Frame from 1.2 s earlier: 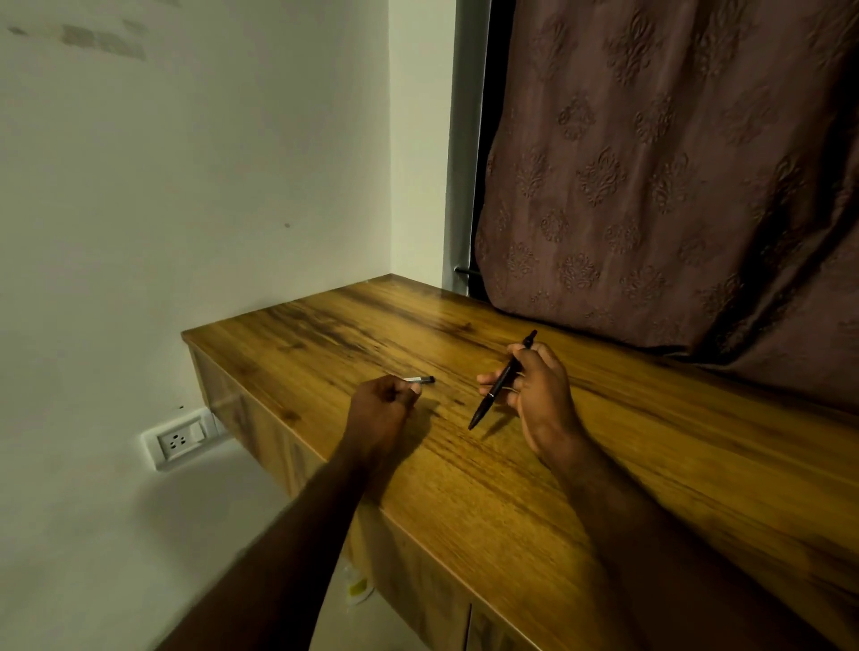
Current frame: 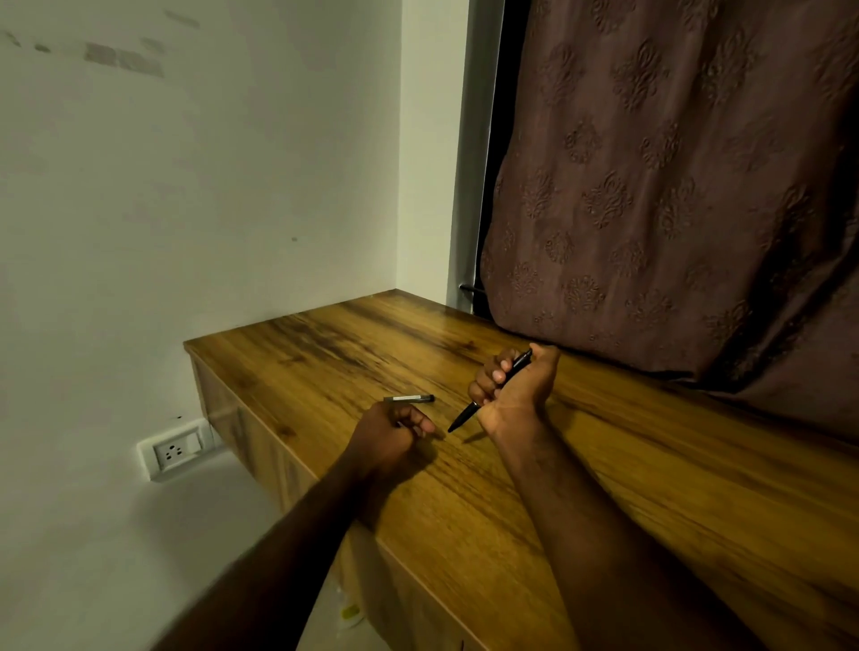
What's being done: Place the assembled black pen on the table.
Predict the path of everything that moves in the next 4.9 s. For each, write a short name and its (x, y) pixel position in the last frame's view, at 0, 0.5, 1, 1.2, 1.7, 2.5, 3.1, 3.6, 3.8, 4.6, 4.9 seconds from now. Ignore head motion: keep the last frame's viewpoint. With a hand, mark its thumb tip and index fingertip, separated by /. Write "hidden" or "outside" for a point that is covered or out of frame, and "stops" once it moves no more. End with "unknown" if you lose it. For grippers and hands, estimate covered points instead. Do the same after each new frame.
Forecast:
black pen: (490, 391) (491, 385) (493, 385) (497, 384) (508, 367) (510, 362) (513, 365) (514, 367) (512, 370) (519, 369) (521, 367)
left hand: (416, 440)/(431, 437) (441, 434)/(439, 435) (423, 420)/(433, 430) (415, 416)/(427, 425) (394, 377)/(438, 386) (392, 389)/(454, 402) (388, 391)/(452, 400) (384, 391)/(448, 400) (388, 388)/(451, 400) stops
right hand: (529, 342)/(506, 364) (532, 337)/(507, 355) (533, 337)/(509, 358) (539, 336)/(517, 358) (556, 322)/(529, 342) (564, 322)/(535, 340) (566, 328)/(537, 346) (567, 327)/(539, 345) (563, 328)/(537, 347) (573, 336)/(548, 348) (578, 334)/(548, 346)

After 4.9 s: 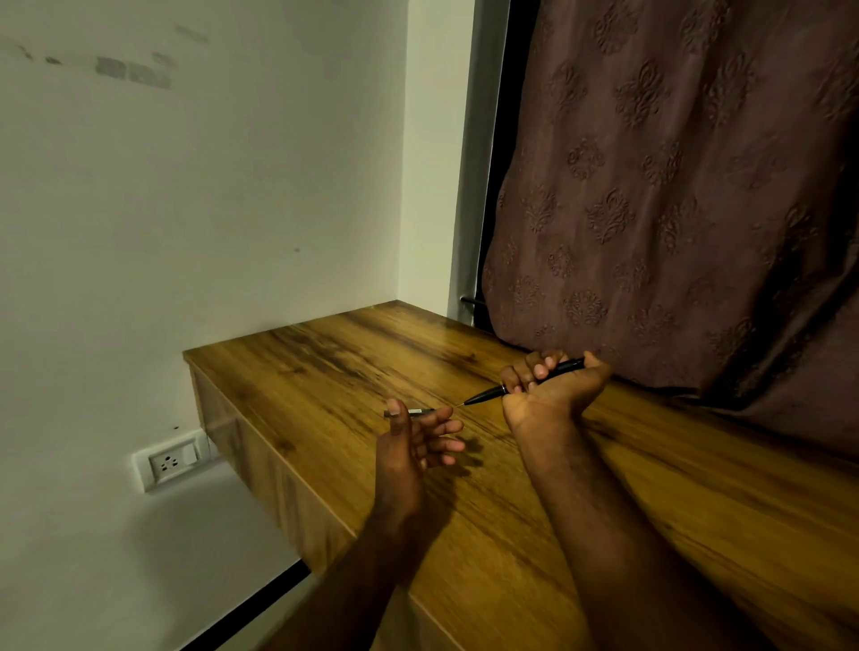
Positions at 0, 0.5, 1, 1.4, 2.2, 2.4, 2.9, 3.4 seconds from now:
black pen: (525, 383) (522, 384) (511, 388) (489, 394) (426, 411) (419, 420) stops
left hand: (395, 405)/(452, 415) (396, 394)/(451, 414) (410, 408)/(459, 416) (443, 416)/(453, 420) (372, 417)/(373, 417) (372, 422)/(374, 424) stops
right hand: (582, 350)/(552, 361) (575, 351)/(550, 364) (568, 353)/(539, 369) (541, 358)/(513, 367) (451, 413)/(449, 404) (442, 419)/(444, 416) (450, 422)/(445, 421) (448, 415)/(444, 410)

